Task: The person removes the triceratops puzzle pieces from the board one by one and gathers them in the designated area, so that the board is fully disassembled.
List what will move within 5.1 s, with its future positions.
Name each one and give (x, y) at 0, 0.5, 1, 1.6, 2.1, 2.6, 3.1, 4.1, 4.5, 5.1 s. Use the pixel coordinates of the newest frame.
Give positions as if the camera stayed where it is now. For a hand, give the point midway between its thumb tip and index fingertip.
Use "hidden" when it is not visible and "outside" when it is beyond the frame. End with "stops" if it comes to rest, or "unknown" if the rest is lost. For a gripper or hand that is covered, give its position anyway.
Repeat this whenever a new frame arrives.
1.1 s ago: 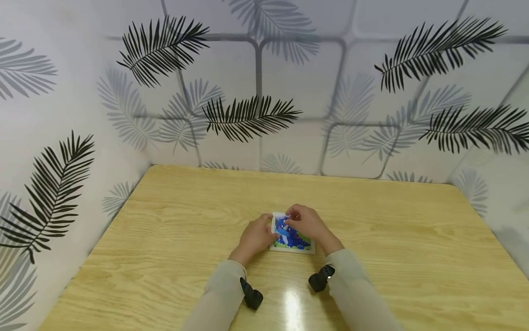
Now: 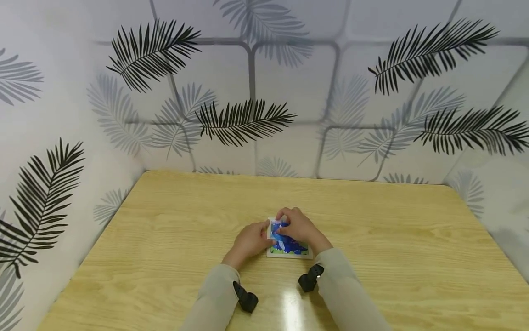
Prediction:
blue and purple corner puzzle piece: (276, 226) (277, 226) (278, 225) (306, 219) (324, 223) stops
right hand: (277, 220) (278, 216) (281, 215) (307, 210) (322, 213) (323, 214) (323, 214) (294, 215) (285, 218) (281, 223)

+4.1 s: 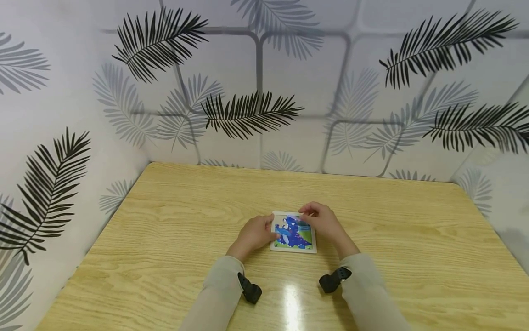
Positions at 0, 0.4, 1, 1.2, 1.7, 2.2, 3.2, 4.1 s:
blue dinosaur frill edge puzzle piece: (292, 221) (292, 221) (291, 221) (291, 221) (290, 220) (291, 218) (296, 217) (337, 218)
right hand: (299, 210) (290, 213) (286, 218) (286, 218) (286, 217) (288, 214) (299, 208) (335, 209)

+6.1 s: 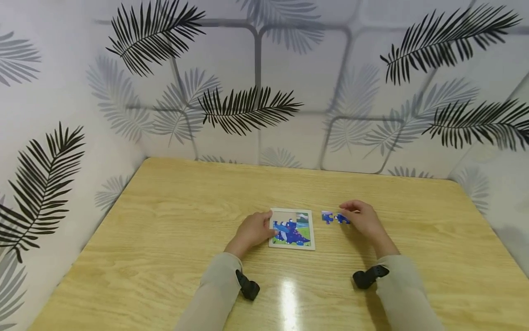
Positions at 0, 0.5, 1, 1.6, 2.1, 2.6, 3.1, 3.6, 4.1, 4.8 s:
mountain and sky corner puzzle piece: (303, 218) (303, 218) (303, 218) (302, 216) (302, 217) (302, 215) (310, 215) (334, 211) (356, 215) (361, 220)
right hand: (336, 205) (312, 210) (301, 210) (301, 212) (301, 213) (302, 212) (310, 207) (330, 205) (351, 208) (357, 212)

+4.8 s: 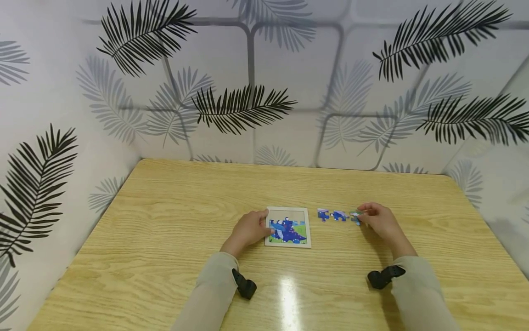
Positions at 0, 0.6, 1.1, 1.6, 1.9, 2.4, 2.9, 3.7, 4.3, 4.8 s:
light blue dinosaur face puzzle piece: (276, 226) (276, 226) (276, 226) (276, 226) (276, 226) (276, 226) (276, 225) (277, 225) (279, 219) (311, 221)
right hand: (352, 209) (352, 208) (343, 204) (304, 208) (285, 214) (281, 219) (280, 221) (282, 217) (285, 213) (313, 212)

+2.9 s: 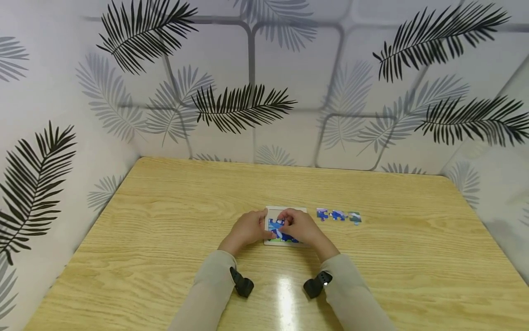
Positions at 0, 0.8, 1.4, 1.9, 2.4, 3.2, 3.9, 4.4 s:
light blue dinosaur face puzzle piece: (275, 224) (276, 224) (278, 219) (310, 220) (323, 224) stops
right hand: (279, 220) (282, 217) (285, 213) (312, 211) (325, 215) (323, 215) (293, 216) (286, 219)

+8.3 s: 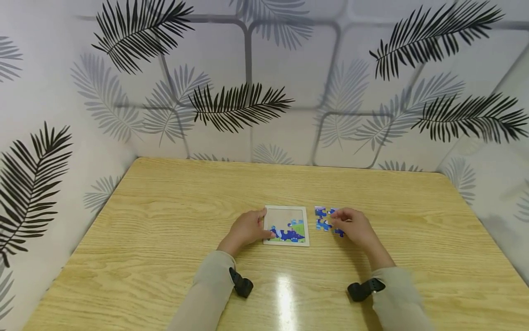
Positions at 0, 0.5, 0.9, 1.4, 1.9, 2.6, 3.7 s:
green grass and lake puzzle piece: (298, 226) (298, 226) (295, 224) (295, 224) (296, 223) (302, 219) (349, 223)
right hand: (328, 215) (304, 216) (294, 217) (293, 220) (293, 219) (301, 211) (342, 213)

